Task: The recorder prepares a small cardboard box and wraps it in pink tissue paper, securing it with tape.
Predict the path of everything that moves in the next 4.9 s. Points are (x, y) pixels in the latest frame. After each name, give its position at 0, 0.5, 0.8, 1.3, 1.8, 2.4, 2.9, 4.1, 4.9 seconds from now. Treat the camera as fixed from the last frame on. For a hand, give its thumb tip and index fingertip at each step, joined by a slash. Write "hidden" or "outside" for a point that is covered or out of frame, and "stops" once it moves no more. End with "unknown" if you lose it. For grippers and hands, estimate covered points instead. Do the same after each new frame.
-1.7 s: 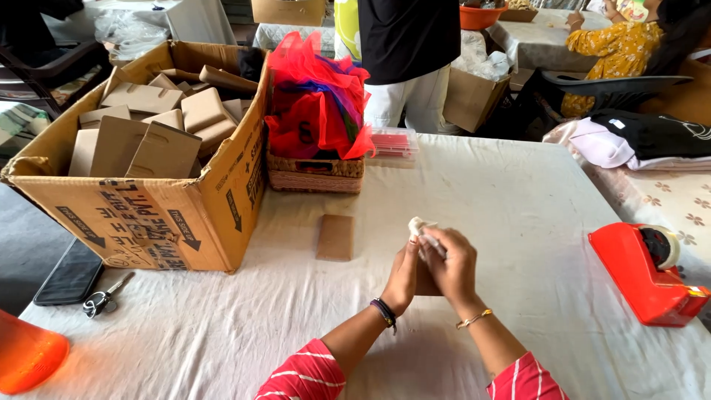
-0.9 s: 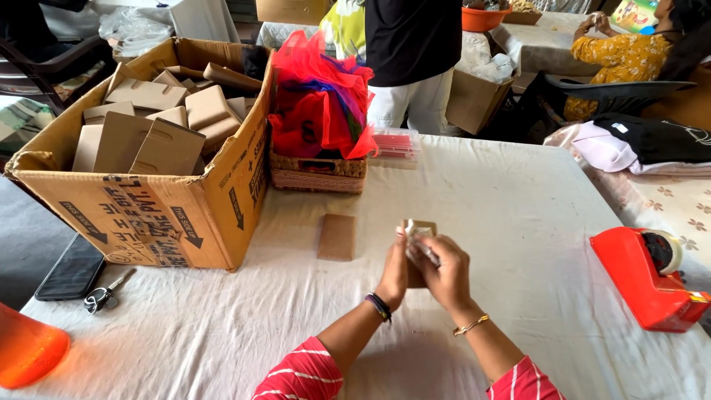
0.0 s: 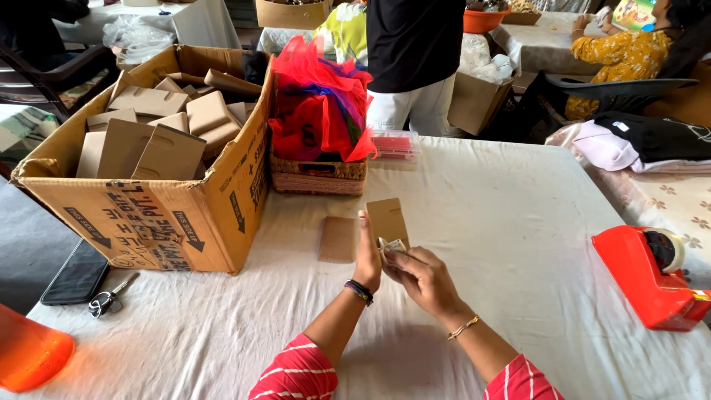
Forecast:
small brown cardboard box: (388, 228) (401, 231) (414, 234) (424, 270) (390, 234) (387, 226) (413, 257) (416, 271) (411, 274)
white wiping cloth: (391, 249) (398, 243) (409, 237) (424, 232) (395, 245) (397, 259) (427, 231) (415, 235) (406, 227)
left hand: (360, 216)/(382, 208) (376, 217)/(402, 219) (389, 222)/(412, 237) (418, 235)/(420, 219) (375, 216)/(390, 204) (369, 211)/(385, 197) (399, 226)/(419, 217) (399, 230)/(422, 228) (400, 231)/(423, 229)
right hand: (399, 269)/(389, 250) (408, 261)/(399, 243) (406, 257)/(400, 242) (439, 235)/(432, 224) (410, 252)/(400, 236) (409, 260)/(403, 248) (430, 238)/(427, 225) (415, 240)/(415, 233) (414, 244)/(411, 226)

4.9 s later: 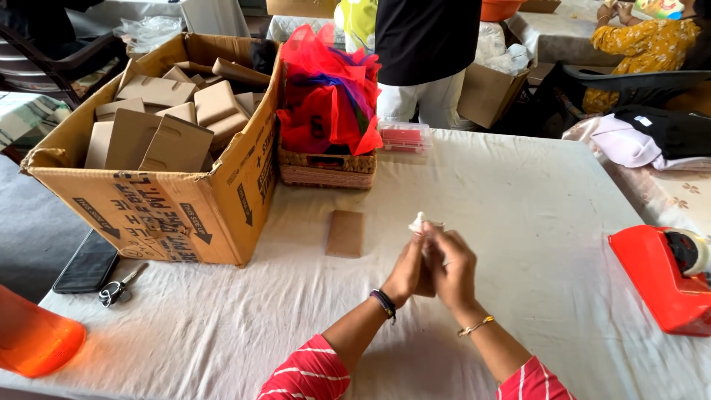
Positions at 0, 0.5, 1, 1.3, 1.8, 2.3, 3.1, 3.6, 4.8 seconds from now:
small brown cardboard box: (425, 272) (431, 279) (389, 223) (420, 244) (413, 236) (390, 220) (401, 225) (411, 235) (414, 223)
white wiping cloth: (421, 226) (431, 229) (416, 240) (441, 232) (435, 235) (419, 246) (428, 249) (433, 247) (453, 229)
left hand: (415, 229)/(438, 228) (431, 241)/(442, 234) (391, 207)/(389, 205) (421, 224)/(412, 223) (414, 219)/(405, 217) (387, 202)/(384, 203) (403, 208)/(396, 208) (411, 217)/(404, 216) (413, 220)/(401, 206)
right hand: (429, 243)/(426, 224) (434, 238)/(434, 222) (422, 241)/(412, 236) (440, 232)/(431, 232) (434, 234)/(425, 232) (413, 249)/(409, 248) (430, 238)/(428, 254) (433, 235)/(430, 252) (455, 224)/(446, 235)

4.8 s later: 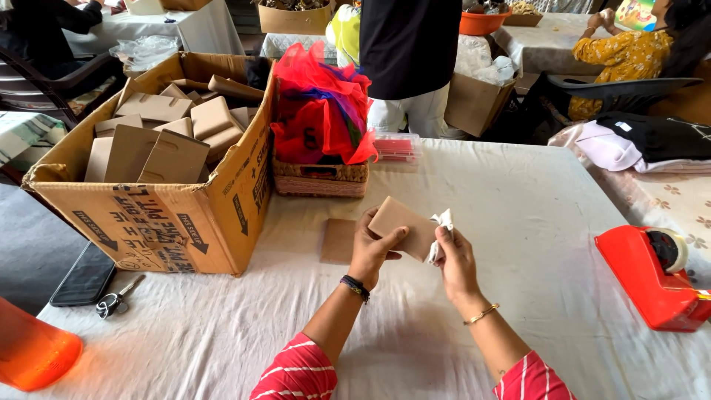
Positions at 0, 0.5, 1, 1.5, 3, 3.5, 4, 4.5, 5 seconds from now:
small brown cardboard box: (403, 229) (396, 251) (392, 227) (399, 232) (393, 228) (408, 234) (409, 229) (403, 232) (433, 265)
white wiping cloth: (441, 233) (429, 243) (414, 255) (420, 243) (414, 246) (431, 240) (402, 242) (394, 245) (446, 225)
left hand: (402, 226)/(390, 213) (390, 226)/(387, 234) (378, 211)/(376, 219) (398, 225)/(391, 219) (392, 220)/(386, 216) (409, 230)/(403, 221) (386, 221)/(416, 217) (369, 219)/(409, 216) (437, 255)/(439, 241)
right hand: (442, 228)/(435, 240) (429, 233)/(425, 245) (426, 236)/(419, 256) (425, 237)/(416, 251) (419, 240)/(414, 258) (430, 236)/(421, 242) (411, 258)/(402, 233) (400, 267)/(392, 244) (451, 229)/(449, 217)

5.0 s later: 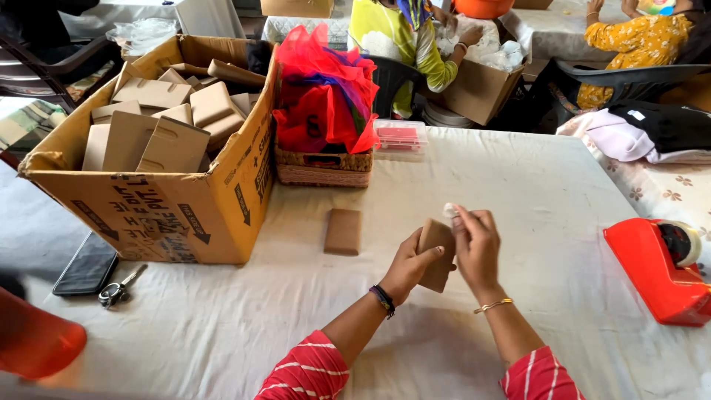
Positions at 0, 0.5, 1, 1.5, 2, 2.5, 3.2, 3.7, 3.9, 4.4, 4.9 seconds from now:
small brown cardboard box: (437, 254) (411, 240) (441, 246) (410, 257) (418, 236) (424, 245) (417, 243) (416, 257) (424, 255) (415, 259) (415, 259)
flat brown cardboard box half: (343, 231) (343, 231) (343, 231) (344, 224) (377, 219) hidden hidden hidden hidden hidden hidden
white wiping cloth: (451, 213) (479, 255) (479, 255) (479, 255) (479, 255) (479, 255) (479, 255) (470, 248) (510, 239) (539, 251) (539, 251)
left hand: (441, 244)/(442, 230) (403, 223)/(397, 208) (405, 236)/(391, 204) (356, 241)/(328, 207) (371, 213)/(393, 207) (430, 239)/(414, 208) (421, 236)/(421, 226) (414, 277)/(404, 244) (420, 279)/(412, 245) (350, 111)/(344, 94) (298, 114)/(296, 125)
right hand: (455, 218)/(454, 206) (438, 233)/(440, 213) (443, 223)/(424, 222) (413, 274)/(393, 240) (413, 253)/(429, 207) (441, 231)/(426, 227) (399, 283)/(423, 207) (476, 250)/(470, 234) (508, 237)/(503, 227) (472, 225)/(478, 212) (472, 227)/(477, 220)

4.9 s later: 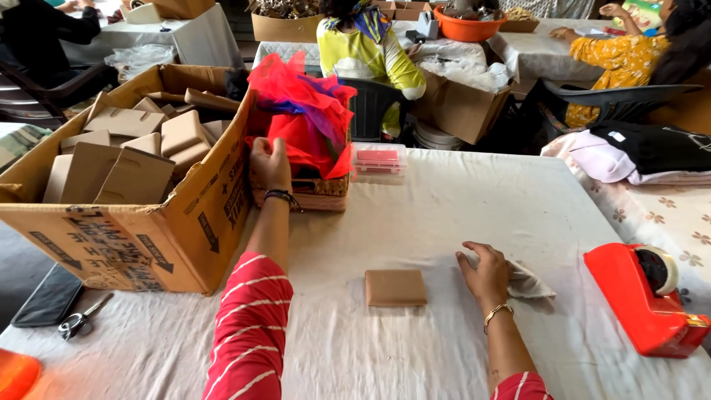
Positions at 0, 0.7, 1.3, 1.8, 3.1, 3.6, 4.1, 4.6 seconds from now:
small brown cardboard box: (394, 288) (394, 288) (394, 288) (394, 288) (394, 288) (417, 276) (463, 300) (490, 257)
sheer pink wrapping sheet: (291, 142) (360, 245) (416, 248) (394, 255) (278, 264) (337, 300) (362, 307) (377, 293)
left hand: (279, 139)/(277, 150) (347, 206)/(346, 194) (385, 266)/(380, 258) (351, 262)/(355, 235) (260, 218)/(257, 188) (365, 302)/(393, 285) (389, 277)/(422, 248) (348, 212)/(350, 203)
right hand: (458, 253)/(464, 245) (374, 297)/(379, 256) (407, 259)/(397, 260) (432, 251)/(437, 249) (406, 280)/(416, 240) (410, 302)/(415, 264) (486, 337)/(436, 277) (488, 288)/(470, 235)

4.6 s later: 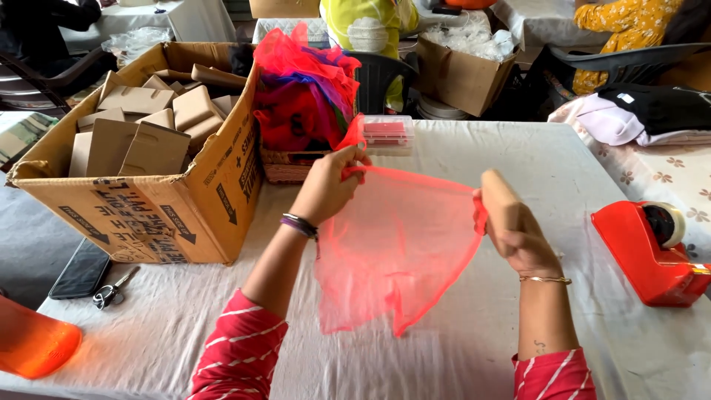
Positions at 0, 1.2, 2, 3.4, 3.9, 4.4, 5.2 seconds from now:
small brown cardboard box: (500, 206) (494, 197) (450, 212) (420, 257) (429, 260) stops
sheer pink wrapping sheet: (394, 247) (386, 249) (405, 239) (422, 261) stops
left hand: (365, 174)/(366, 165) (450, 216)/(445, 212) (453, 295)/(452, 288) (403, 317)/(401, 312) (408, 279)/(417, 241) stops
right hand: (499, 234)/(480, 191) (477, 203)/(495, 192) (443, 230)/(446, 199) (432, 287)/(420, 242) (447, 288)/(433, 245) (456, 278)/(436, 238) (447, 251)/(445, 234)

